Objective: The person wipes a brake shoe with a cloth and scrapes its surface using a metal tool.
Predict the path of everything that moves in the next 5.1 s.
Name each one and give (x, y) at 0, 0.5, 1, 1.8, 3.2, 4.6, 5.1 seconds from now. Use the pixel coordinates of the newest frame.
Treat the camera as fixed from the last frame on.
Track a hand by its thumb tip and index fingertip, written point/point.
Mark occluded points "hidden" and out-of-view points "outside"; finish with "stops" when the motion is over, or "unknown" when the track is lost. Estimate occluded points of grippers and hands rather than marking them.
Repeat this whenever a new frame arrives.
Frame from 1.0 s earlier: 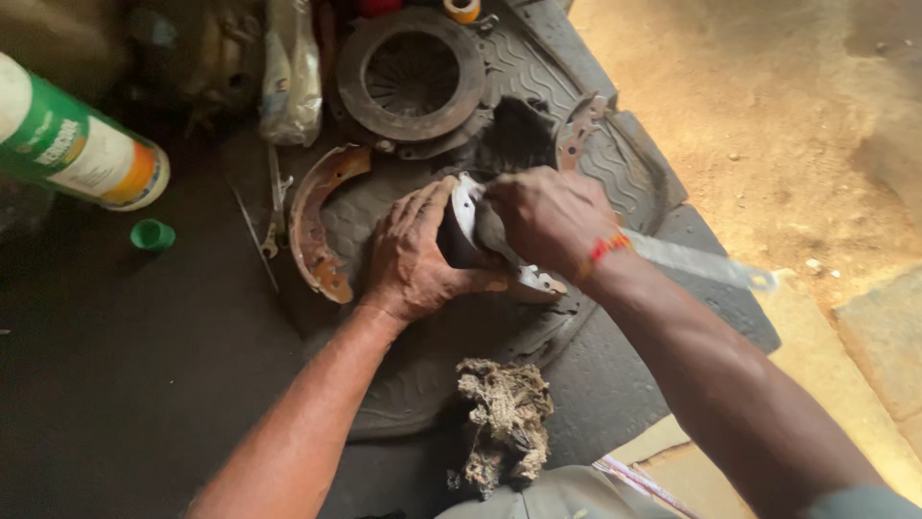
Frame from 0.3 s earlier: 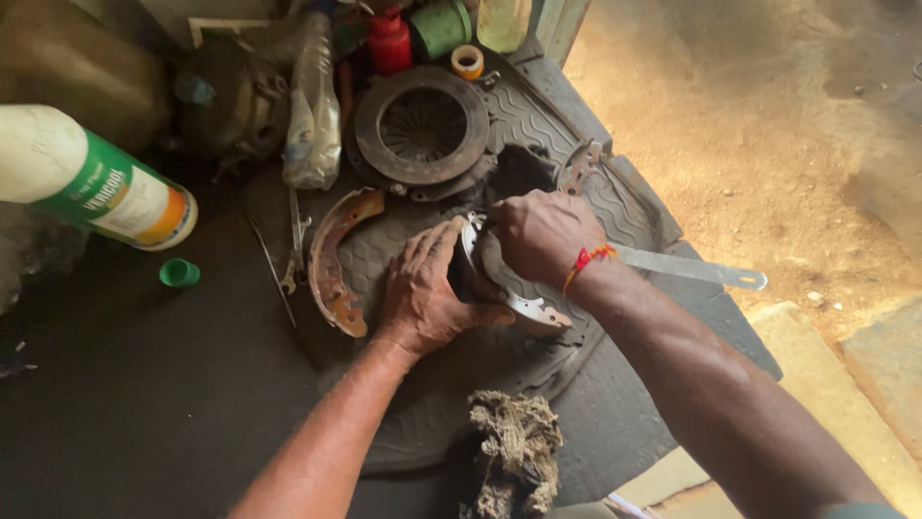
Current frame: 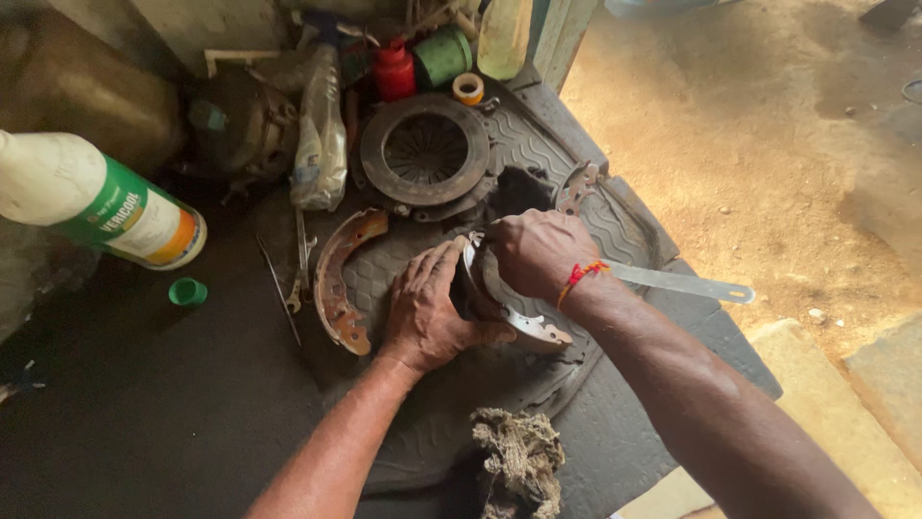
flat metal scraper blade: (637, 275) (640, 290) (635, 302) (626, 311) (624, 305) (659, 360) (665, 366)
right hand: (508, 253)/(500, 253) (507, 257)/(496, 256) (495, 267)/(497, 266) (490, 268)/(491, 267) (490, 267)/(487, 259) (494, 319)/(488, 303) (494, 335)/(496, 317)

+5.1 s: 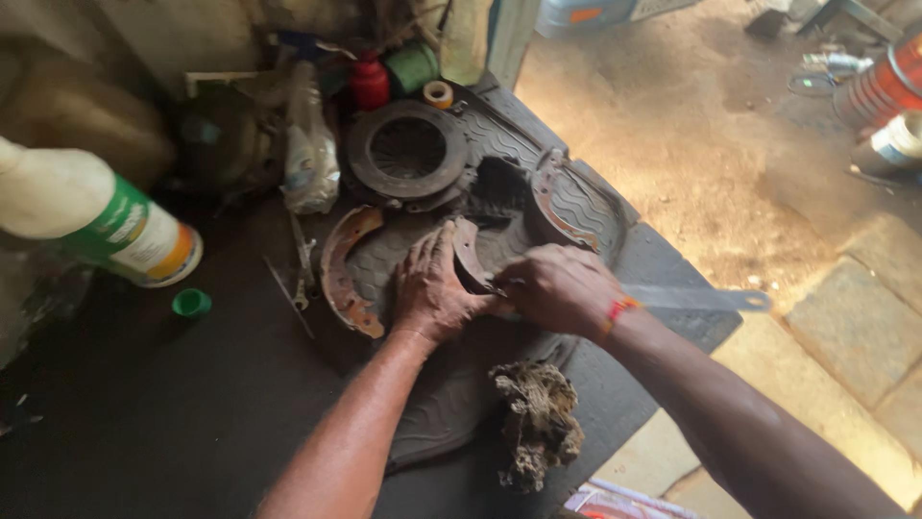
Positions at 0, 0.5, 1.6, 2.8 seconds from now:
flat metal scraper blade: (651, 297) (647, 284) (635, 278) (672, 268)
right hand: (498, 295)/(496, 282) (507, 282)/(495, 272) (498, 277)/(486, 271) (518, 302)/(513, 291)

